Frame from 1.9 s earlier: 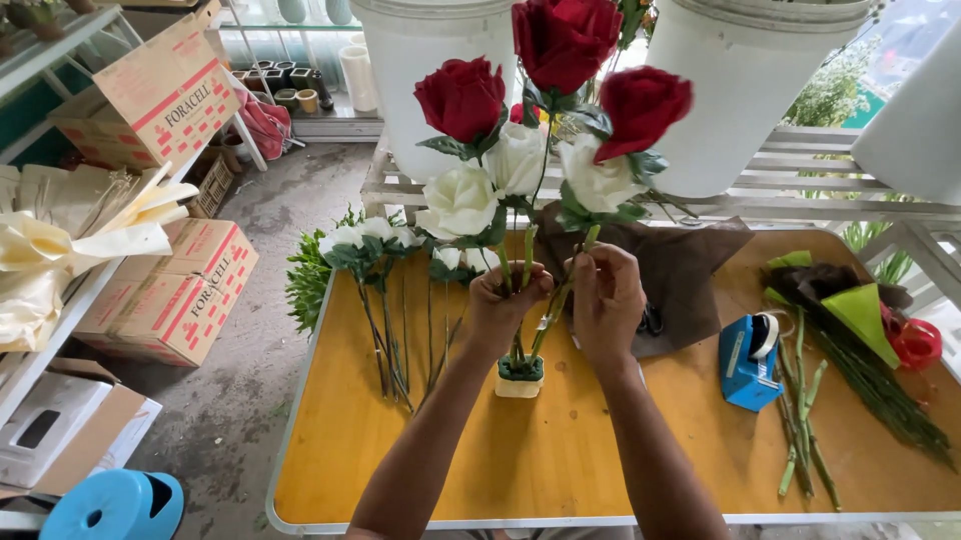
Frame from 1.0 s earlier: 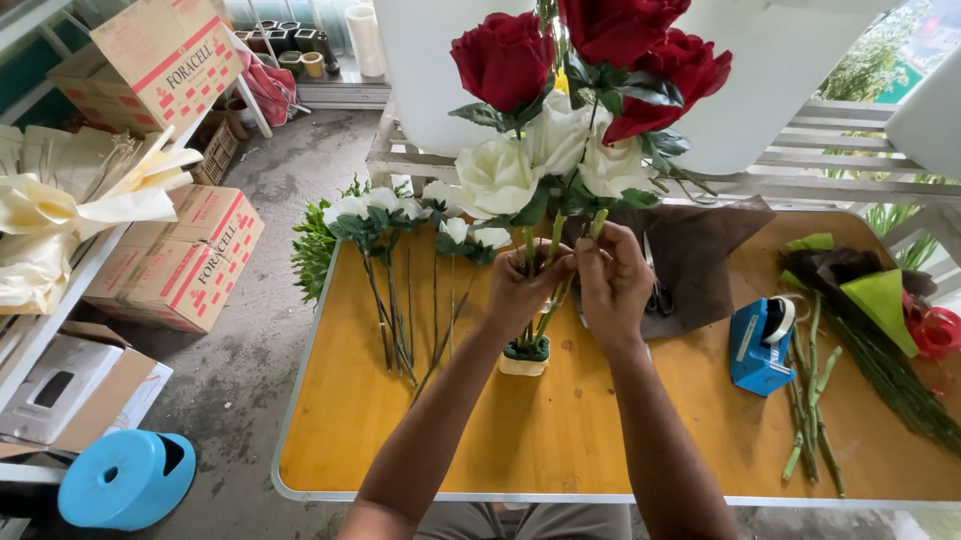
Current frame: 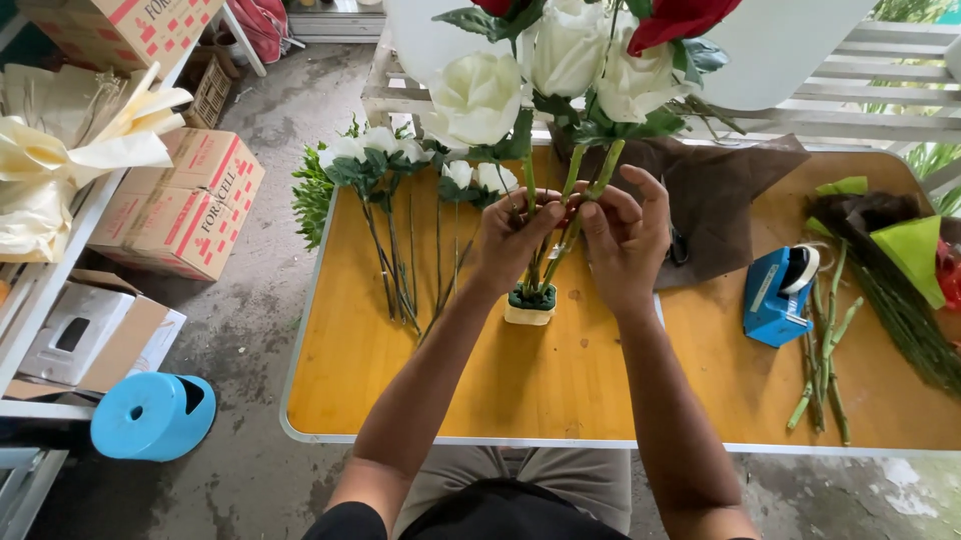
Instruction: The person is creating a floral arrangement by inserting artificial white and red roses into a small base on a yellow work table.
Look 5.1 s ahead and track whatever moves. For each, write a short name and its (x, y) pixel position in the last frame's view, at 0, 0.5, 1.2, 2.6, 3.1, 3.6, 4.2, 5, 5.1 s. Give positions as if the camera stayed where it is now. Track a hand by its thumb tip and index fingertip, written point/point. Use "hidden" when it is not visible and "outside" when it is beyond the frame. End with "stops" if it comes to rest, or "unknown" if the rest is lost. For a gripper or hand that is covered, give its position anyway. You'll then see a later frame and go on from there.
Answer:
bouquet of red and white roses in a small base: (556, 123) (560, 120) (564, 111) (575, 104) (579, 98) (564, 98) (574, 122) (583, 116) (585, 111)
left hand: (565, 207)/(565, 197) (557, 208)/(560, 194) (533, 207)/(552, 203) (602, 193)/(575, 165) (611, 175)/(584, 149) (524, 203)/(448, 173) (582, 200)/(579, 188) (594, 218)/(593, 203) (597, 220)/(593, 201)
right hand: (586, 204)/(624, 170) (568, 199)/(585, 167) (571, 199)/(588, 173) (579, 190)/(586, 183) (604, 192)/(594, 178) (588, 191)/(596, 188) (587, 213)/(595, 204) (579, 229)/(596, 222) (579, 230)/(595, 221)

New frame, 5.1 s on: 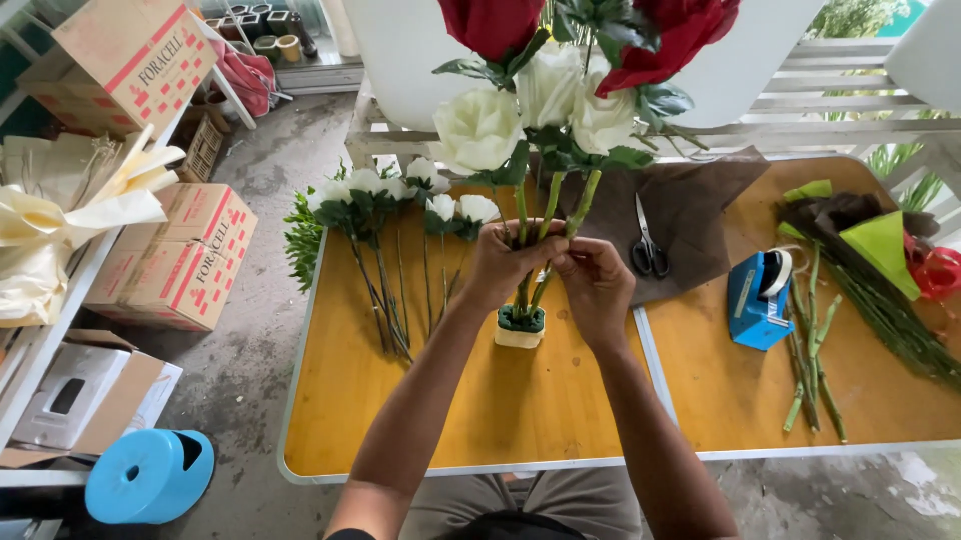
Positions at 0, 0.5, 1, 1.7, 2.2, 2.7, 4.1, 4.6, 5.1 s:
bouquet of red and white roses in a small base: (547, 144) (541, 150) (548, 160) (546, 160) (551, 162) (557, 153) (147, 277) (354, 175) (453, 161)
single white rose with stem: (441, 234) (441, 234) (441, 234) (441, 234) (441, 234) (441, 234) (440, 242) (542, 163) (613, 162)
left hand: (569, 243)/(564, 225) (573, 250)/(565, 234) (574, 258)/(566, 241) (574, 247)/(567, 241) (569, 250)/(564, 251) (566, 259)/(562, 246) (329, 345)/(311, 342) (452, 274)/(444, 264) (515, 258)/(502, 244)
right hand: (553, 254)/(568, 244) (573, 195)/(585, 197) (603, 192)/(606, 199) (588, 194)/(602, 200) (559, 233)/(573, 211) (569, 271)/(569, 246) (454, 304)/(455, 303) (516, 270)/(519, 253) (555, 249)/(557, 231)

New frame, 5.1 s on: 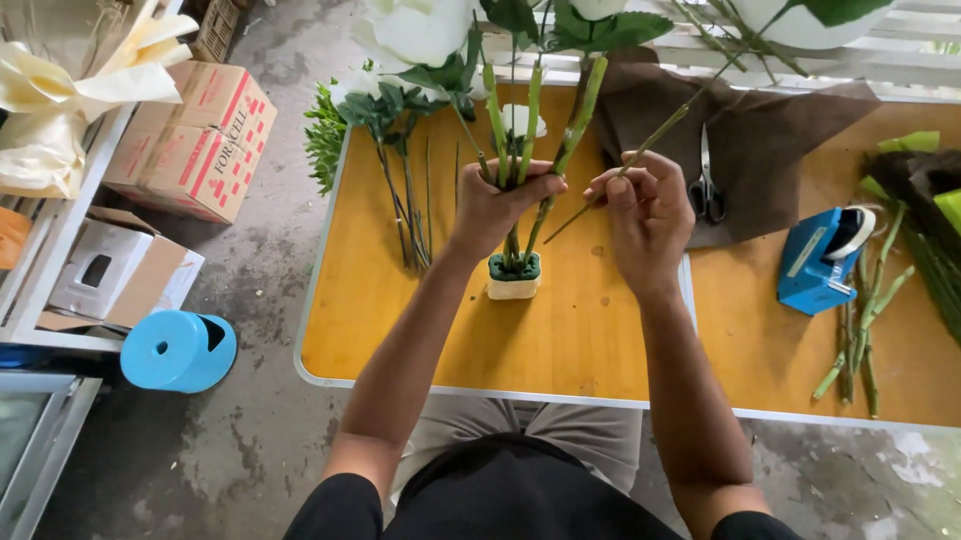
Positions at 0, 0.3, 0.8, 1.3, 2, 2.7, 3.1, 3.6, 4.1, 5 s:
bouquet of red and white roses in a small base: (510, 52) (515, 50) (527, 42) (533, 49) (537, 34) (546, 42) (545, 43) (545, 52) (545, 64) (541, 55)
single white rose with stem: (721, 72) (691, 78) (691, 51) (678, 33) (688, 45) (680, 58) (677, 52) (682, 63) (681, 56) (688, 72)
left hand: (567, 184)/(553, 164) (570, 189)/(557, 169) (566, 189)/(554, 171) (570, 196)/(561, 174) (570, 198)/(563, 180) (577, 206)/(567, 184) (575, 204)/(570, 189) (576, 211)/(567, 192) (572, 216)/(563, 194) (568, 218)/(562, 193)
right hand: (618, 177)/(624, 156) (577, 205)/(580, 184) (574, 199)/(578, 179) (560, 197)/(568, 178) (558, 212)/(571, 183) (559, 217)/(573, 187) (559, 217)/(571, 187) (569, 186)/(568, 175) (571, 184)/(571, 184) (559, 196)/(562, 189)

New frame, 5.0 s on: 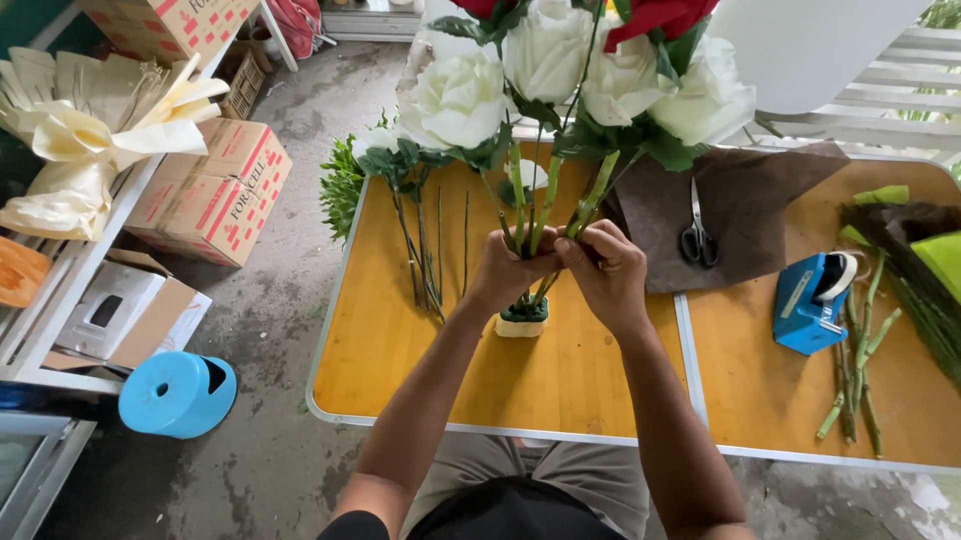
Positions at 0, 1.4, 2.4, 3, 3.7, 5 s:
bouquet of red and white roses in a small base: (548, 120) (493, 136) (501, 146) (498, 152) (496, 153) (556, 140)
single white rose with stem: (676, 135) (589, 135) (591, 149) (588, 156) (593, 159) (696, 142)
left hand: (574, 260)/(568, 238) (572, 267)/(564, 253) (570, 275)/(562, 258) (571, 278)/(564, 260) (573, 276)/(567, 261) (580, 266)/(579, 255)
right hand: (566, 240)/(568, 234) (837, 307)/(850, 310) (858, 332)/(864, 337) (840, 331)/(851, 340) (838, 335)/(860, 326) (824, 349)/(834, 326)

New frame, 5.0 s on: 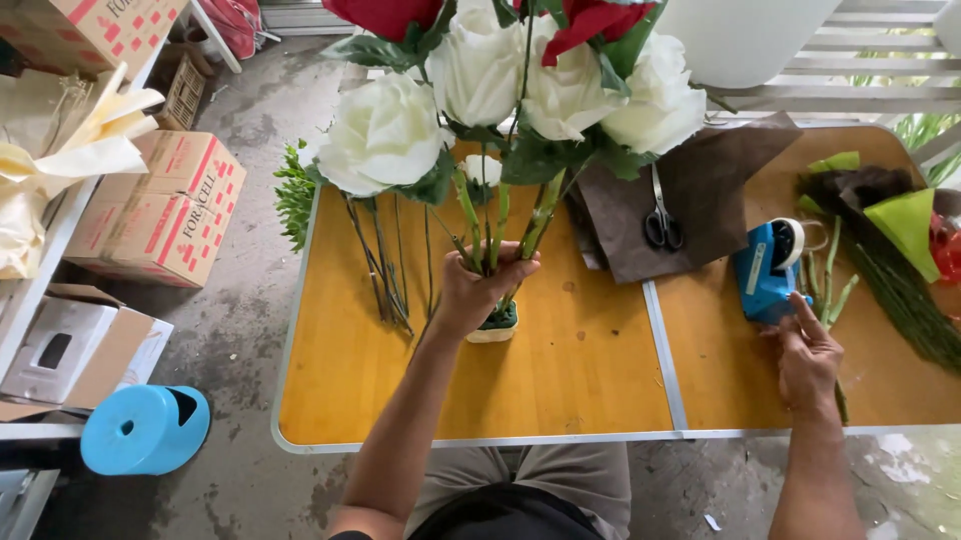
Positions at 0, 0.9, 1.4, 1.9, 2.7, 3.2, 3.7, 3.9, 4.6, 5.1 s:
bouquet of red and white roses in a small base: (495, 135) (448, 133) (444, 128) (441, 132) (437, 135) (437, 144) (449, 131) (460, 134) (533, 137) (529, 133)
single white rose with stem: (638, 127) (593, 129) (559, 127) (568, 136) (553, 139) (550, 137) (581, 131) (609, 130) (686, 126) (683, 119)
strip of clear tape: hidden (790, 304) (792, 295) (791, 294) (791, 294) (791, 299) (776, 314) (723, 282) (534, 244) (532, 238)
left hand: (534, 265)/(532, 253) (534, 264)/(527, 251) (532, 265)/(520, 249) (532, 269)/(519, 254) (530, 271)/(519, 256) (530, 267)/(521, 255) (540, 264)/(530, 251) (542, 264)/(532, 252) (540, 265)/(532, 258) (531, 263)/(512, 224)
right hand: (784, 319)/(792, 295) (798, 315)/(789, 320) (795, 304)/(786, 326) (790, 302)/(784, 320) (796, 302)/(785, 326) (796, 304)/(787, 329) (775, 310)/(771, 311) (712, 290)/(706, 289) (533, 249)/(535, 250) (533, 234)/(540, 247)

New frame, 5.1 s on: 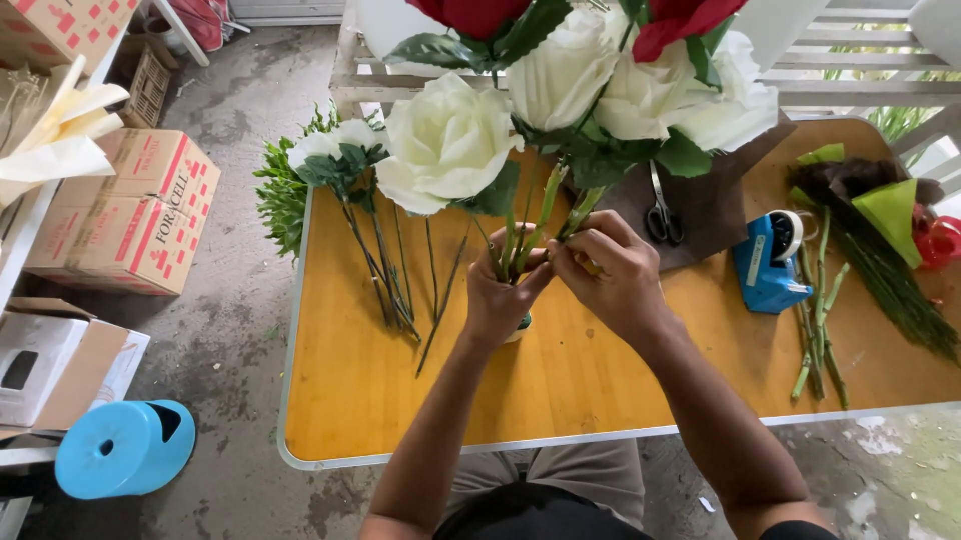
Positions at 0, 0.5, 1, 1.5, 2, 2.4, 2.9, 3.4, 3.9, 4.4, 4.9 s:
bouquet of red and white roses in a small base: (553, 135) (558, 136) (542, 157) (590, 185) (593, 191) (604, 190) (555, 167) (521, 148) (518, 156) (551, 135) (530, 129)
single white rose with stem: (712, 120) (713, 128) (706, 139) (759, 179) (768, 198) (775, 204) (717, 155) (673, 129) (680, 165) (716, 172) (688, 146)
strip of clear tape: (560, 245) (560, 243) (556, 262) (580, 265) (588, 262) (594, 259) (602, 256) (582, 248) (568, 236) hidden hidden
left hand: (552, 268)/(532, 229) (555, 266)/(547, 247) (551, 269)/(547, 248) (507, 272)/(539, 242) (521, 267)/(528, 235) (547, 265)/(542, 236) (556, 271)/(546, 248) (552, 263)/(544, 239) (557, 273)/(549, 248) (554, 274)/(522, 214) (551, 265)/(529, 224)
right hand: (560, 239)/(568, 254) (556, 238)/(567, 254) (564, 267)/(562, 260) (607, 267)/(580, 264) (616, 284)/(603, 260) (626, 292)/(610, 264) (675, 295)/(669, 262) (594, 250)/(597, 224) (586, 224)/(583, 229) (531, 222)/(531, 203) (511, 226)/(516, 204)

